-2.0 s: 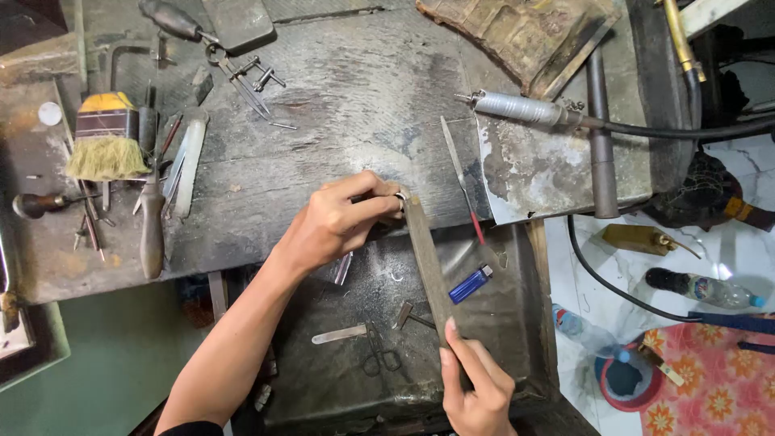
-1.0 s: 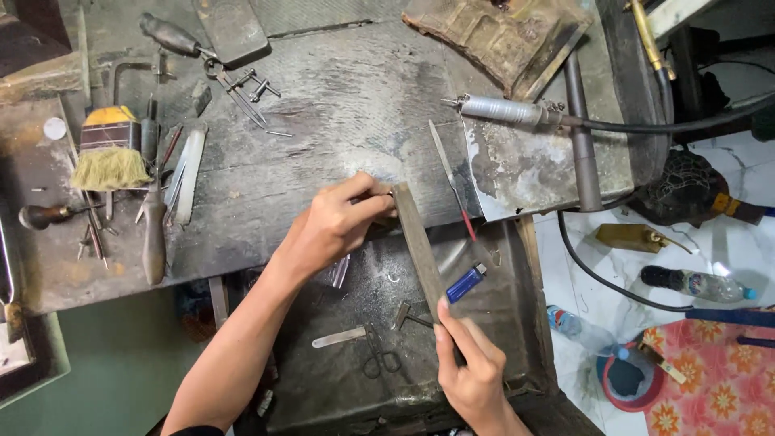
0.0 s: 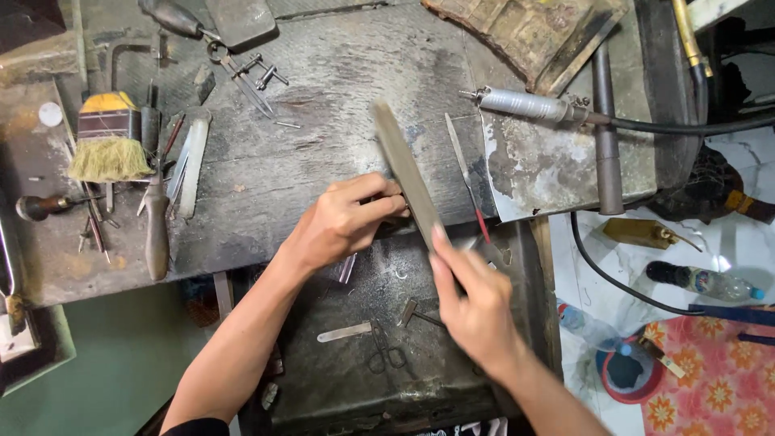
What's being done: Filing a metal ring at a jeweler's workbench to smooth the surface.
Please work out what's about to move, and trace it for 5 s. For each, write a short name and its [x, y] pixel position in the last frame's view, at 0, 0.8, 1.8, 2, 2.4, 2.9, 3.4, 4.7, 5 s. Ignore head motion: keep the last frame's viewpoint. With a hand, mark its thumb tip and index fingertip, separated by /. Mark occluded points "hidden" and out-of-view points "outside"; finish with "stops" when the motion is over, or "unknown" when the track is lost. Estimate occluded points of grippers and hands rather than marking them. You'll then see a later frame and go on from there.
long flat metal file: [414, 189] [419, 204] [393, 145] [435, 183] [421, 203] [439, 264] [402, 153] [415, 198] [414, 173]
right hand: [433, 263]/[430, 234] [433, 274]/[433, 244] [424, 228]/[422, 196] [442, 273]/[447, 243] [427, 274]/[429, 249] [439, 335]/[449, 306] [426, 233]/[424, 201] [429, 270]/[429, 241] [432, 256]/[433, 226]

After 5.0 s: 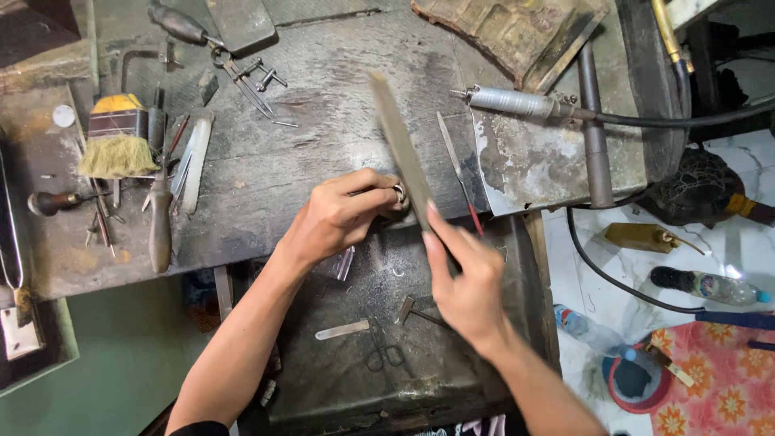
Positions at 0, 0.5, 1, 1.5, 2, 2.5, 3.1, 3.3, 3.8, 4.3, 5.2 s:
long flat metal file: [407, 159] [409, 185] [440, 229] [448, 260] [447, 259] [447, 261] [448, 262] [449, 262] [450, 262] [437, 271] [392, 148]
left hand: [380, 205]/[393, 198] [384, 203]/[394, 196] [389, 203]/[395, 184] [400, 209]/[395, 164] [380, 197]/[374, 206] [409, 211]/[395, 184] [404, 208]/[395, 181] [404, 217]/[397, 189] [397, 207]/[395, 191] [395, 201]/[395, 191] [388, 207]/[394, 199]
right hand: [425, 240]/[425, 210] [427, 256]/[425, 226] [449, 294]/[456, 262] [453, 309]/[467, 280] [453, 309]/[467, 279] [452, 309]/[466, 279] [453, 310]/[467, 280] [453, 310]/[468, 279] [453, 325]/[466, 287] [452, 343]/[455, 313] [417, 234]/[416, 200]

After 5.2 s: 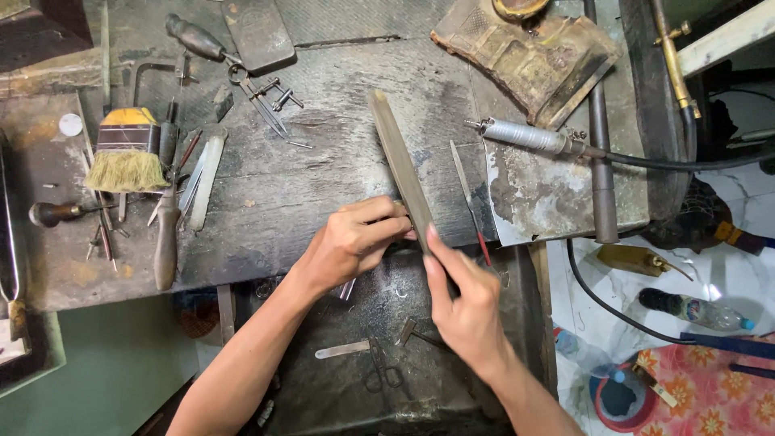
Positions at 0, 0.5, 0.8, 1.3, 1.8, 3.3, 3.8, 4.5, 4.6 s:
long flat metal file: [407, 178] [455, 262] [438, 286] [419, 171] [435, 261] [448, 269] [403, 171] [422, 209] [463, 187]
right hand: [428, 264]/[429, 232] [463, 347]/[472, 317] [448, 354]/[453, 324] [435, 265]/[437, 234] [448, 333]/[450, 303] [459, 360]/[466, 330] [427, 257]/[422, 232] [433, 293]/[440, 265] [463, 289]/[471, 263]

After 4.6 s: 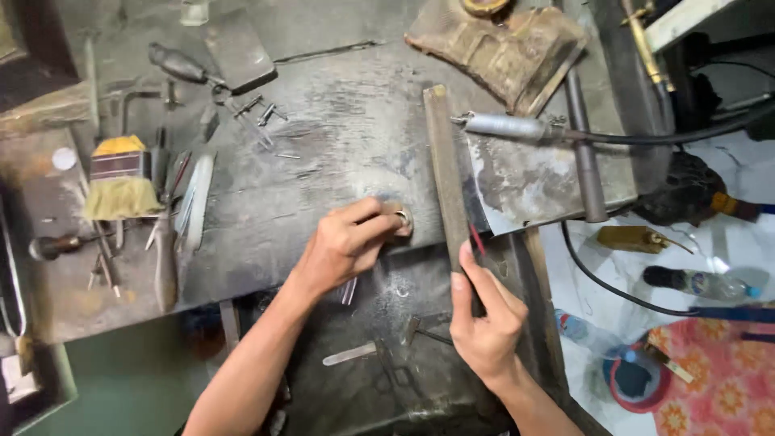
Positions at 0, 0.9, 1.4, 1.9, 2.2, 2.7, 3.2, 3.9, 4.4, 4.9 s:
long flat metal file: [448, 178] [393, 163] [445, 293] [443, 293] [397, 182] [439, 287] [387, 154] [406, 203] [439, 290] [385, 175]
right hand: [458, 277]/[463, 250] [420, 235]/[412, 211] [462, 356]/[462, 329] [459, 358]/[458, 332] [422, 260]/[419, 230] [452, 355]/[454, 327] [416, 243]/[414, 212] [427, 280]/[427, 251] [454, 357]/[457, 330] [422, 256]/[418, 227]

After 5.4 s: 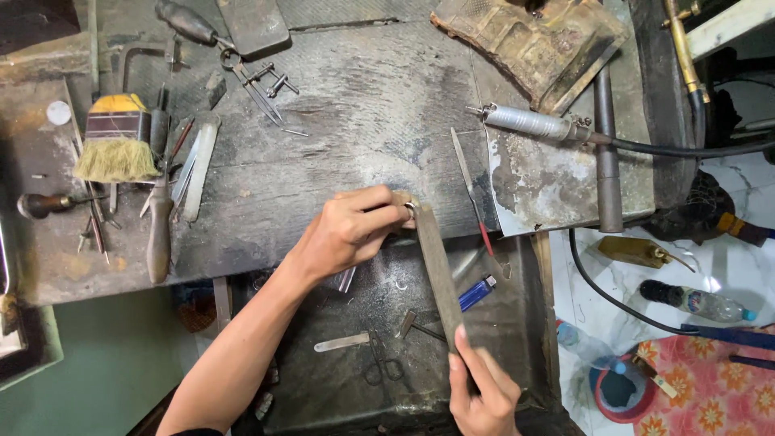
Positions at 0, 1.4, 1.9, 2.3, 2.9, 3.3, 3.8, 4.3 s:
long flat metal file: [446, 293] [443, 213] [451, 262] stops
silver metal ring: [408, 211] [411, 211] [406, 241] [397, 245] stops
left hand: [396, 226]/[406, 219] [402, 228]/[409, 213] [407, 248]/[392, 204] [396, 250]/[391, 226] [401, 246]/[391, 224] [403, 244]/[395, 224] [405, 246]/[394, 224] [407, 249]/[398, 229]
right hand: [454, 359]/[460, 333] [452, 295]/[462, 263] [432, 259]/[446, 238] [405, 249]/[407, 241] [406, 245]/[405, 233] [407, 243]/[404, 232] [405, 245]/[402, 235] [408, 245]/[402, 243]

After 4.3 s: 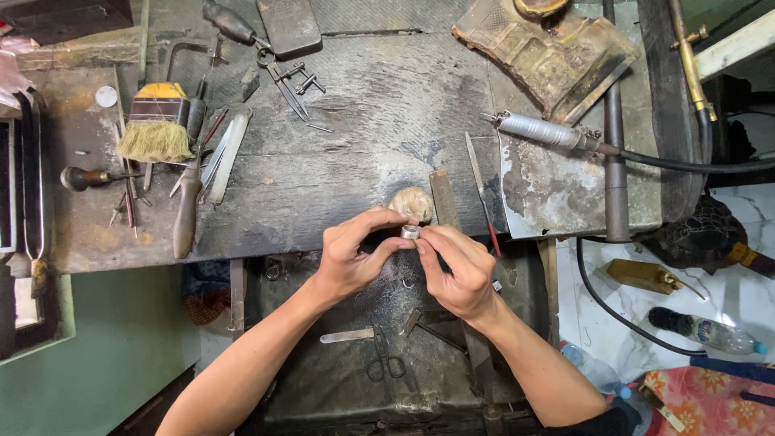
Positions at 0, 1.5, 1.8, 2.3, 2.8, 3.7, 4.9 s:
silver metal ring: [411, 233] [409, 232] [409, 233] [412, 233] [413, 236] [411, 222] [425, 205]
left hand: [418, 238]/[411, 218] [413, 238]/[407, 240] [412, 240]/[403, 239] [408, 233]/[409, 227] [413, 245]/[421, 226] [412, 232]/[404, 211] [423, 217]/[423, 207]
right hand: [419, 235]/[413, 233] [420, 232]/[413, 223] [418, 234]/[413, 224] [419, 234]/[421, 224] [413, 237]/[419, 239] [428, 237]/[423, 240] [470, 334]/[473, 299]

